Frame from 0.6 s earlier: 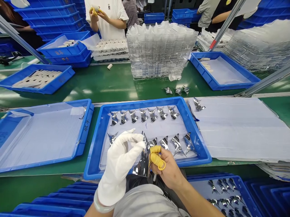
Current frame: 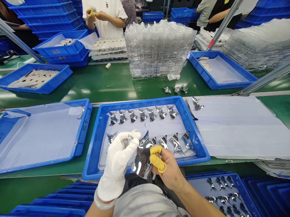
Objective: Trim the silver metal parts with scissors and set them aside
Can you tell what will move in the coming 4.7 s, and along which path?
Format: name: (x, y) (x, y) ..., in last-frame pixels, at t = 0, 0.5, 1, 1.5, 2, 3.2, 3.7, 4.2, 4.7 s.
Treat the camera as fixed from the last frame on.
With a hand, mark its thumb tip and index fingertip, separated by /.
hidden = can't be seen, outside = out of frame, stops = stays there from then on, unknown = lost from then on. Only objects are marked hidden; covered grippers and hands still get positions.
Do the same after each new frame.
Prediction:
silver metal part: (143, 157) (142, 162) (143, 156) (143, 154) (144, 156) (124, 143) (122, 136) stops
silver metal part: (153, 142) (153, 142) (153, 142) (153, 142) (153, 142) (152, 143) (143, 149) (142, 147) (143, 145)
right hand: (149, 155)/(151, 159) (144, 151)/(150, 160) (147, 155)/(150, 161) (151, 157)/(152, 166) (149, 157)/(151, 165) (153, 151)/(152, 154) (151, 148)/(150, 155) (153, 156)/(147, 157) (156, 157)/(148, 157)

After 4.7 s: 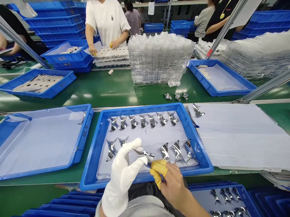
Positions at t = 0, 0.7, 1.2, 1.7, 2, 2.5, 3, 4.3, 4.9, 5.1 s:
silver metal part: (144, 155) (153, 157) (143, 165) (142, 169) (143, 172) (143, 175) (144, 174) (143, 175) (144, 174) (145, 172)
thin blue-ended trimming tool: (150, 166) (158, 168) (164, 169) hidden hidden hidden hidden hidden hidden hidden
left hand: (142, 156)/(137, 142) (142, 167)/(147, 160) (132, 160)/(135, 156) (131, 162)/(136, 159) (133, 165)/(137, 161) (133, 165)/(136, 161) (133, 164)/(137, 159) stops
right hand: (157, 168)/(149, 168) (155, 161)/(152, 170) (153, 168)/(148, 157) (153, 174)/(141, 166) (152, 175)/(138, 174) (152, 176)/(150, 194) (149, 172)/(146, 190) (151, 173)/(147, 191) (149, 171)/(145, 190) (151, 171)/(142, 180)

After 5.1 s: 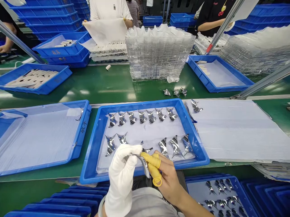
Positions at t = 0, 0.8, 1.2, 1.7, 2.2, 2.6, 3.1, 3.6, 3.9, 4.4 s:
silver metal part: (145, 165) (143, 153) (140, 157) (146, 157) (148, 156) (146, 163) (148, 159) (148, 163) stops
thin blue-ended trimming tool: hidden hidden (155, 173) (159, 178) (163, 165) (168, 167) (169, 166) (168, 164) (168, 164) (162, 176)
left hand: (133, 155)/(136, 151) (135, 151)/(132, 145) (129, 144)/(136, 146) (136, 149)/(132, 140) (138, 155)/(139, 150) (137, 141)/(135, 139) (148, 150)/(138, 135) (142, 141)/(137, 135) (143, 139)/(138, 134) (147, 140)/(139, 137)
right hand: (150, 163)/(141, 172) (148, 162)/(148, 171) (155, 163)/(144, 164) (158, 166)/(149, 167) (152, 161)/(153, 172) (154, 166)/(155, 175) (153, 163)/(157, 172) (157, 162)/(156, 168) (156, 161)/(157, 169) (158, 154)/(155, 161)

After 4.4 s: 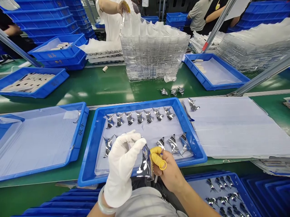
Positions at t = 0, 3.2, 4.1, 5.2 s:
silver metal part: hidden (187, 143) (204, 100) (199, 104)
silver metal part: (161, 143) (161, 143) (161, 143) (153, 151)
thin blue-ended trimming tool: (157, 175) (168, 169) hidden (167, 161)
left hand: (142, 139)/(134, 137) (154, 133)/(149, 130) unknown
right hand: (152, 153)/(151, 161) (164, 150)/(162, 155) (202, 103)/(205, 102) (155, 144)/(158, 154)

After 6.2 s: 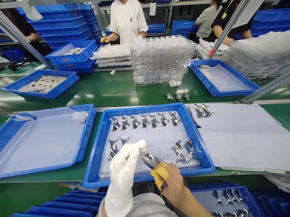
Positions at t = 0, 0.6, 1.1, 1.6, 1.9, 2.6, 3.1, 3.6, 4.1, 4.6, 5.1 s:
silver metal part: (150, 160) (149, 167) (148, 168) (148, 167) (149, 167) (150, 168) (152, 166) (153, 163) (153, 166) (151, 166) (154, 157)
thin blue-ended trimming tool: (162, 188) (172, 177) (171, 172) (169, 170) (169, 169) (169, 165) (171, 171) (170, 169) (171, 172) (171, 174) (169, 185)
left hand: (135, 151)/(141, 146) (137, 150)/(138, 145) (139, 146)/(138, 143) (143, 144)/(140, 141) (141, 141)/(140, 139) (150, 153)/(155, 147) (144, 143)/(143, 141) (144, 159)/(148, 154) (145, 149)/(143, 143) (143, 151)/(143, 144) (145, 155)/(148, 149)
right hand: (157, 171)/(150, 173) (154, 172)/(156, 179) (156, 169)/(157, 173) (157, 166)/(157, 168) (155, 168)/(156, 171) (152, 157)/(158, 167) (158, 166)/(158, 174) (156, 166)/(162, 177) (160, 165)/(163, 180) (155, 170)/(160, 179) (162, 172)/(156, 177)

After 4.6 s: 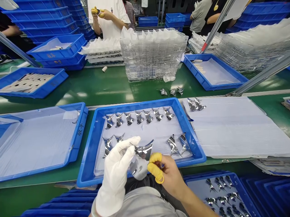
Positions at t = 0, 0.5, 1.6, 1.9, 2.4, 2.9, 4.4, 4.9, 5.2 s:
silver metal part: (142, 160) (144, 151) (134, 137) (134, 137) (134, 137) (134, 137) hidden hidden hidden
silver metal part: (173, 145) (173, 145) (166, 148) (155, 151) (146, 154) (151, 150) (147, 161) (150, 155) (149, 155)
thin blue-ended trimming tool: (162, 166) (161, 176) hidden hidden (160, 181) (165, 164) (169, 162) stops
left hand: (134, 145)/(134, 139) (136, 149)/(139, 143) (154, 147)/(156, 138) (151, 148)/(151, 140) (133, 146)/(140, 142) (143, 162)/(147, 152) (139, 139)/(137, 136) (147, 150)/(140, 130) (149, 146)/(142, 130)
right hand: (146, 163)/(151, 172) (154, 165)/(147, 170) (166, 150)/(170, 152) (158, 151)/(156, 155) (158, 165)/(148, 164) (152, 158)/(150, 167) (152, 160)/(152, 164) (153, 154)/(155, 162) (152, 155)/(155, 162)

